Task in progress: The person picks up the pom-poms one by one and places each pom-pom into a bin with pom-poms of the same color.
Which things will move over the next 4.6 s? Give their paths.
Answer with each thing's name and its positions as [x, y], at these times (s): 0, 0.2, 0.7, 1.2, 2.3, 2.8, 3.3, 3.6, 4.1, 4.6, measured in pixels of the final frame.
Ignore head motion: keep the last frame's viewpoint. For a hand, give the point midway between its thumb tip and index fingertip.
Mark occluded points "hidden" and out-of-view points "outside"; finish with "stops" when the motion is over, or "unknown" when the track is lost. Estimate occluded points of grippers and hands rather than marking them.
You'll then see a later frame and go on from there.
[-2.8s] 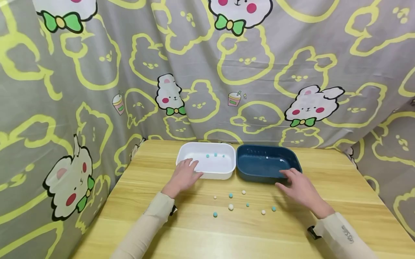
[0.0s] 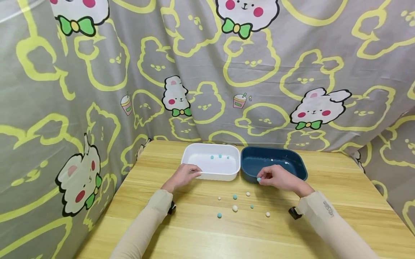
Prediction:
blue pom-pom: [259, 179] [252, 173] [240, 164] [235, 157] [231, 155] [228, 160] stops
right hand: [260, 182] [253, 176] [240, 166] [234, 159] [231, 156] [234, 155] [247, 169] [251, 184] [255, 200] [254, 209]

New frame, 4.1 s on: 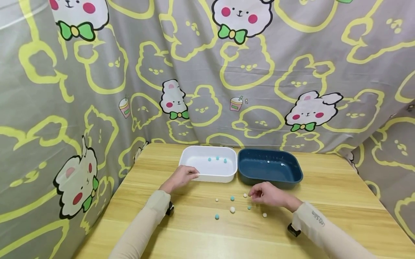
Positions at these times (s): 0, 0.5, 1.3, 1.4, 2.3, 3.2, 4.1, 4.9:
small blue pom-pom: [249, 208] [249, 208] [249, 208] [249, 208] [249, 206] [250, 190] [241, 169] [235, 162]
right hand: [252, 201] [251, 210] [250, 210] [251, 211] [251, 210] [251, 193] [241, 171] [235, 163]

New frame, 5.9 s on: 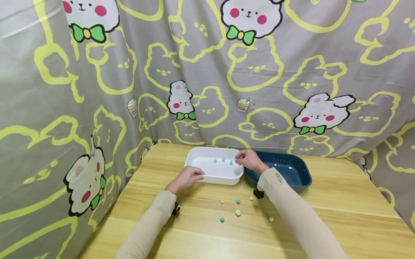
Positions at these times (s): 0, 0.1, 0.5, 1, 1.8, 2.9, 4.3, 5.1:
small blue pom-pom: [237, 160] [237, 160] [227, 163] stops
blue pom-pom: [238, 201] [238, 201] [238, 201] [238, 201] [238, 201] [237, 200] [240, 189] [240, 176]
right hand: [236, 161] [236, 161] [236, 160] [239, 165] [239, 193] [237, 203] [238, 191] [239, 178]

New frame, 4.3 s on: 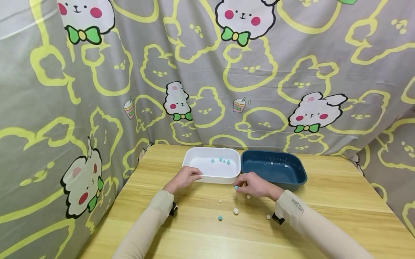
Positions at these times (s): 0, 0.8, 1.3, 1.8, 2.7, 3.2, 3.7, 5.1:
blue pom-pom: [237, 188] [237, 175] [236, 171] [235, 167] [233, 164] [232, 163] [231, 161] [227, 170]
right hand: [235, 190] [236, 177] [236, 173] [235, 170] [232, 166] stops

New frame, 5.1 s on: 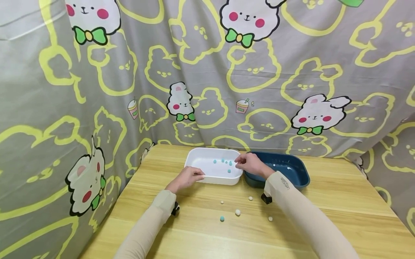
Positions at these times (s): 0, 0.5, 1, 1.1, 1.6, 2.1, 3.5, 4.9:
blue pom-pom: [222, 219] [222, 219] [222, 219] [222, 219] [222, 219] [221, 218] [222, 210] [233, 181]
right hand: [236, 166] [233, 178] [228, 200] [227, 203] [223, 216] [221, 220] [222, 214] [233, 184]

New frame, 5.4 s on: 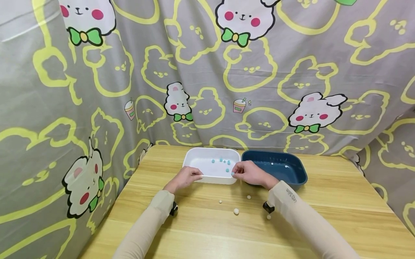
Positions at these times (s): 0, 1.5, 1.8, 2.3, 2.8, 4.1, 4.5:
blue pom-pom: [233, 173] [231, 164] [230, 163] [228, 162] [226, 159] [219, 172] [219, 172]
right hand: [233, 177] [231, 166] [230, 165] [229, 164] [227, 162] [227, 159] [233, 162]

